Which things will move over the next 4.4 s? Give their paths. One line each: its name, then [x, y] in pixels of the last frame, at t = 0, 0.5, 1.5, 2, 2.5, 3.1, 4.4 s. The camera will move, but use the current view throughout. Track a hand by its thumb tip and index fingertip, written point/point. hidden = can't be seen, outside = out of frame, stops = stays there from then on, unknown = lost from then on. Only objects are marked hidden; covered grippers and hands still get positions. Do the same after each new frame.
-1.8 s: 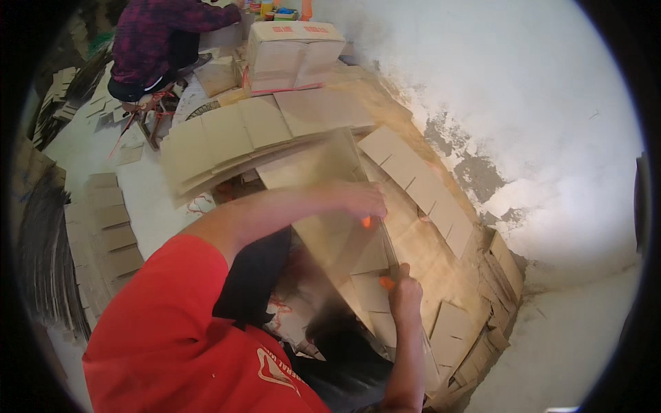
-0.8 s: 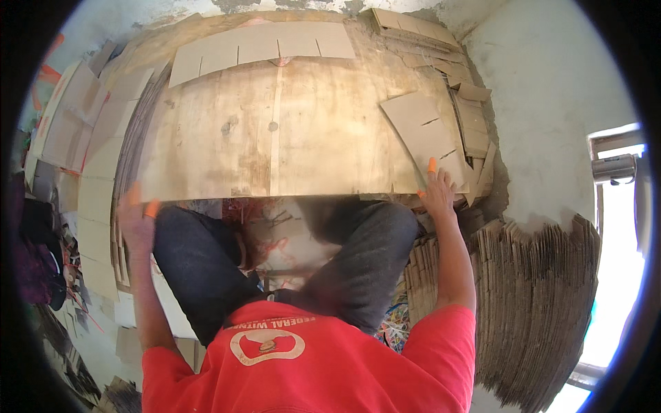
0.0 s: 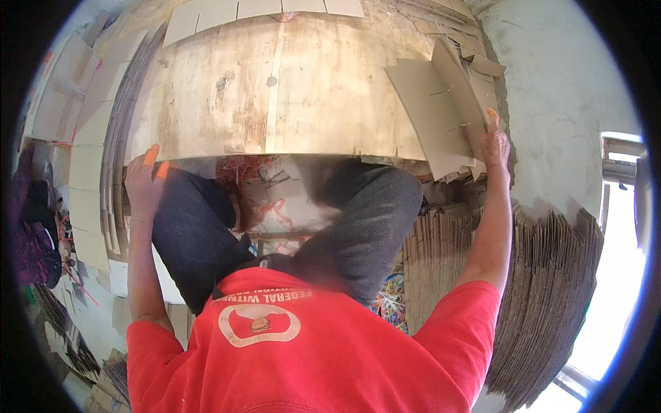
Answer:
short two-slot cardboard sheet: [462, 98] [461, 100] [408, 81] [408, 89] [384, 101] [406, 127] [465, 122]
left hand: [163, 164]/[156, 144] [164, 164]/[156, 145] [71, 213]/[68, 198] [57, 223]/[53, 210] [123, 170]/[115, 157] [178, 184]/[156, 154] [177, 186]/[170, 171]
right hand: [484, 135]/[489, 113] [484, 137]/[483, 119] [433, 124]/[439, 105] [422, 141]/[430, 115] [413, 134]/[409, 120] [456, 142]/[451, 118] [472, 162]/[469, 161]

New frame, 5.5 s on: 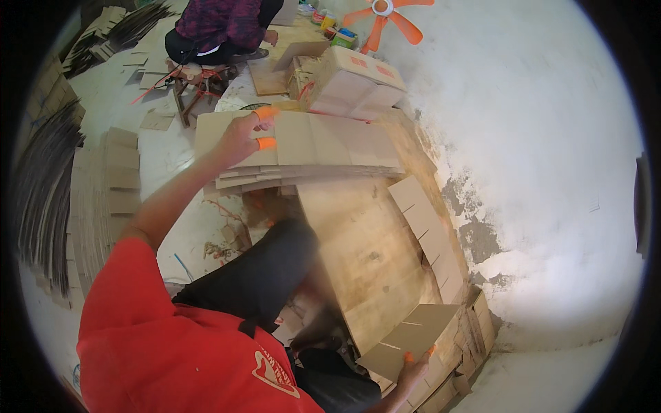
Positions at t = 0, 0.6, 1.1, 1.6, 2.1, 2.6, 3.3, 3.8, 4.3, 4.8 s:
short two-slot cardboard sheet: [411, 339] [410, 333] [409, 332] [410, 308] [398, 339] [388, 340] stops
long slotted cardboard strip: hidden hidden hidden hidden hidden hidden [345, 61] [415, 228] [415, 289] [416, 297]
stack of short slotted cardboard sheets: [434, 374] [434, 374] [434, 374] [434, 374] [434, 374] [434, 374] [423, 381] [423, 389] [438, 387] [454, 372]
left hand: [269, 140]/[273, 113] [263, 99]/[264, 73] [258, 103]/[258, 77] [263, 120]/[270, 98] [275, 148]/[286, 126] [281, 134]/[287, 97] [298, 62]/[308, 47] [387, 153]/[405, 157] [365, 240]/[380, 242] [419, 362]/[414, 359]
right hand: [406, 357]/[433, 343] [397, 363]/[432, 343] [397, 363]/[432, 343] [385, 348]/[390, 340] [371, 352]/[394, 337] [404, 387]/[403, 390] [392, 396]/[399, 395] [390, 411]/outside outside/[390, 412] [400, 405]/[394, 400]

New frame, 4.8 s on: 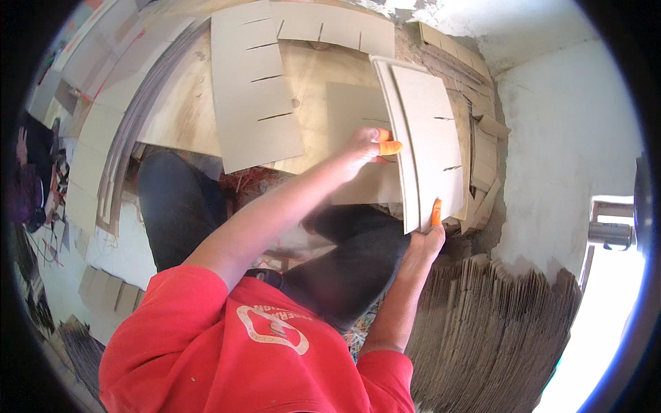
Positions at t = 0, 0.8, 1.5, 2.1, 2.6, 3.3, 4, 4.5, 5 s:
stack of short slotted cardboard sheets: [420, 142] [345, 153] [247, 127] [200, 135] [200, 162] [186, 109] [57, 145] [64, 134] hidden
short two-slot cardboard sheet: hidden hidden [371, 116] [383, 147] [348, 126] stops
short two-slot cardboard sheet: hidden hidden hidden hidden hidden [344, 135] [391, 143] [392, 158] [451, 161]
left hand: [402, 146]/[400, 144] [310, 130]/[308, 126] [201, 132]/[199, 123] [145, 148]/[144, 139] [201, 153]/[200, 144] [147, 136]/[148, 127] [42, 172]/[44, 177] [33, 175]/[40, 184] [145, 138]/[148, 127]
right hand: [442, 204]/[433, 201] [421, 176]/[424, 171] [410, 147]/[408, 145] [424, 158]/[423, 163] [305, 141]/[306, 134] [387, 133]/[379, 126] [420, 146]/[409, 144] [422, 154]/[410, 153] [486, 166]/[480, 163]

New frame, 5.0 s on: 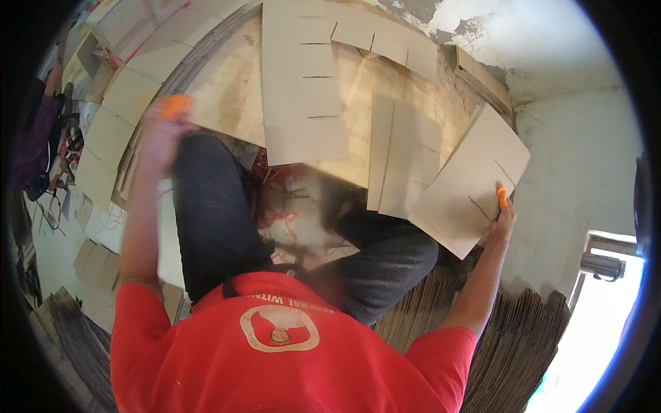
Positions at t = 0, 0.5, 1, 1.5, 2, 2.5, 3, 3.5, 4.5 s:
short two-slot cardboard sheet: [383, 153] [383, 153] [415, 157] [426, 163] stops
long slotted cardboard strip: [377, 36] [377, 36] [377, 36] [377, 36] [377, 36] [377, 36] [355, 59] [288, 101] [288, 101]
long slotted cardboard strip: [302, 83] [302, 83] [302, 83] [302, 83] [288, 76] [317, 94] [325, 125] [275, 185] [321, 93]
short two-slot cardboard sheet: [411, 157] [411, 157] [429, 148] [434, 156] [434, 156] [434, 156] [434, 156] [434, 156] hidden
short two-slot cardboard sheet: [472, 181] [421, 168] [430, 176] [442, 175] stops
left hand: [182, 114]/[187, 103] [361, 200]/[362, 202] [394, 213]/[393, 215] [387, 220]/[383, 221] [258, 84]/[231, 73] [284, 116]/[274, 107] [330, 100]/[332, 72] [271, 143]/[304, 105] [335, 81]/[335, 70]
right hand: [502, 189]/[496, 186] [449, 165]/[443, 164] [457, 175]/[452, 174] [431, 187]/[454, 185] [353, 155]/[375, 145] [370, 158]/[375, 141] [410, 174]/[400, 161] [396, 196]/[387, 166] [411, 194]/[435, 187]

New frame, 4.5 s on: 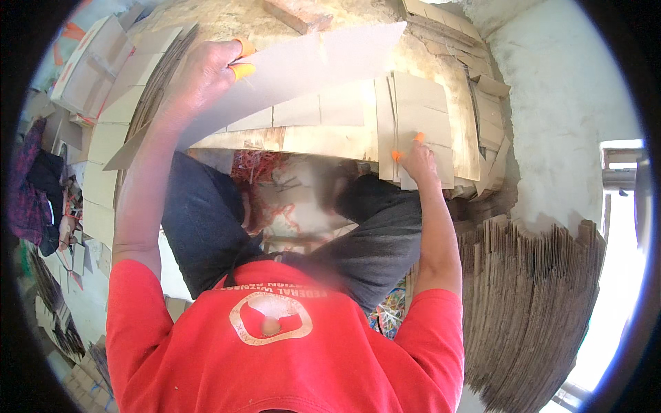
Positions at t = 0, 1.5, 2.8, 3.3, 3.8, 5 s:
long slotted cardboard strip: [289, 110] [289, 110] [289, 110] [289, 110] [289, 110] [251, 55]
long slotted cardboard strip: [263, 83] [229, 135] [258, 150] [286, 175] [287, 177] [289, 135]
short two-slot cardboard sheet: [423, 129] [389, 74] [361, 116] [376, 125] [375, 127] [386, 60]
left hand: [249, 66]/[248, 57] [296, 113]/[298, 114] [289, 118]/[278, 108] [301, 127]/[302, 110] [302, 117]/[303, 116] [331, 45]/[335, 49]
right hand: [396, 153]/[420, 139] [459, 120]/[455, 73] [381, 176]/[389, 133] [389, 214]/[401, 173] [380, 215]/[394, 179] [393, 154]/[414, 110]

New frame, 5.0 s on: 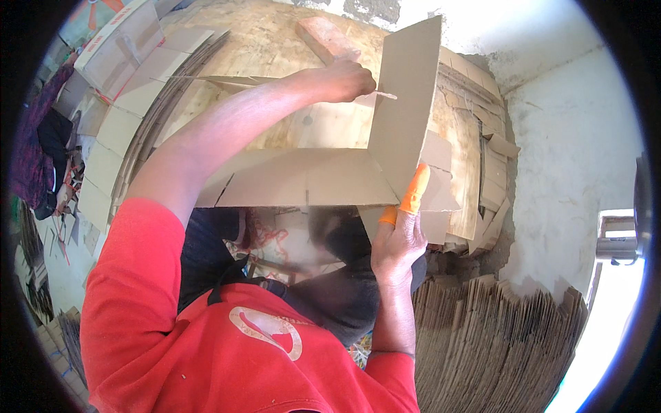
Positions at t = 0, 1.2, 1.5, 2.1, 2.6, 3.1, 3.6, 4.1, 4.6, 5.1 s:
long slotted cardboard strip: [274, 83] [275, 98] [278, 88] [315, 97] [298, 95] [301, 96] [275, 88] [256, 80] stops
long slotted cardboard strip: [294, 178] [287, 161] [283, 155] [307, 151] [291, 151] [304, 150] [280, 148] [267, 142] stops
short two-slot cardboard sheet: [403, 119] [368, 130] [367, 131] [375, 147] [376, 145] [389, 147] [381, 196] [397, 197] [395, 193] [386, 195]
short two-slot cardboard sheet: [439, 181] [439, 181] [439, 181] [427, 189] [431, 167] [472, 178] [424, 112] [352, 97] [345, 90] [326, 106]
left hand: [353, 87]/[356, 91] [350, 98]/[351, 95] [327, 90]/[343, 80] [286, 138]/[299, 102] [268, 138]/[283, 135] [289, 135]/[291, 132] [279, 127]/[284, 125] [284, 128]/[292, 122] stops
right hand: [391, 211]/[420, 174] [377, 171]/[380, 149] [382, 157]/[381, 144] [374, 220]/[410, 193] [435, 213]/[444, 199] [496, 209]/[498, 205] [494, 174]/[514, 142] [441, 160]/[431, 127] [428, 147]/[433, 106] [393, 152]/[386, 122]

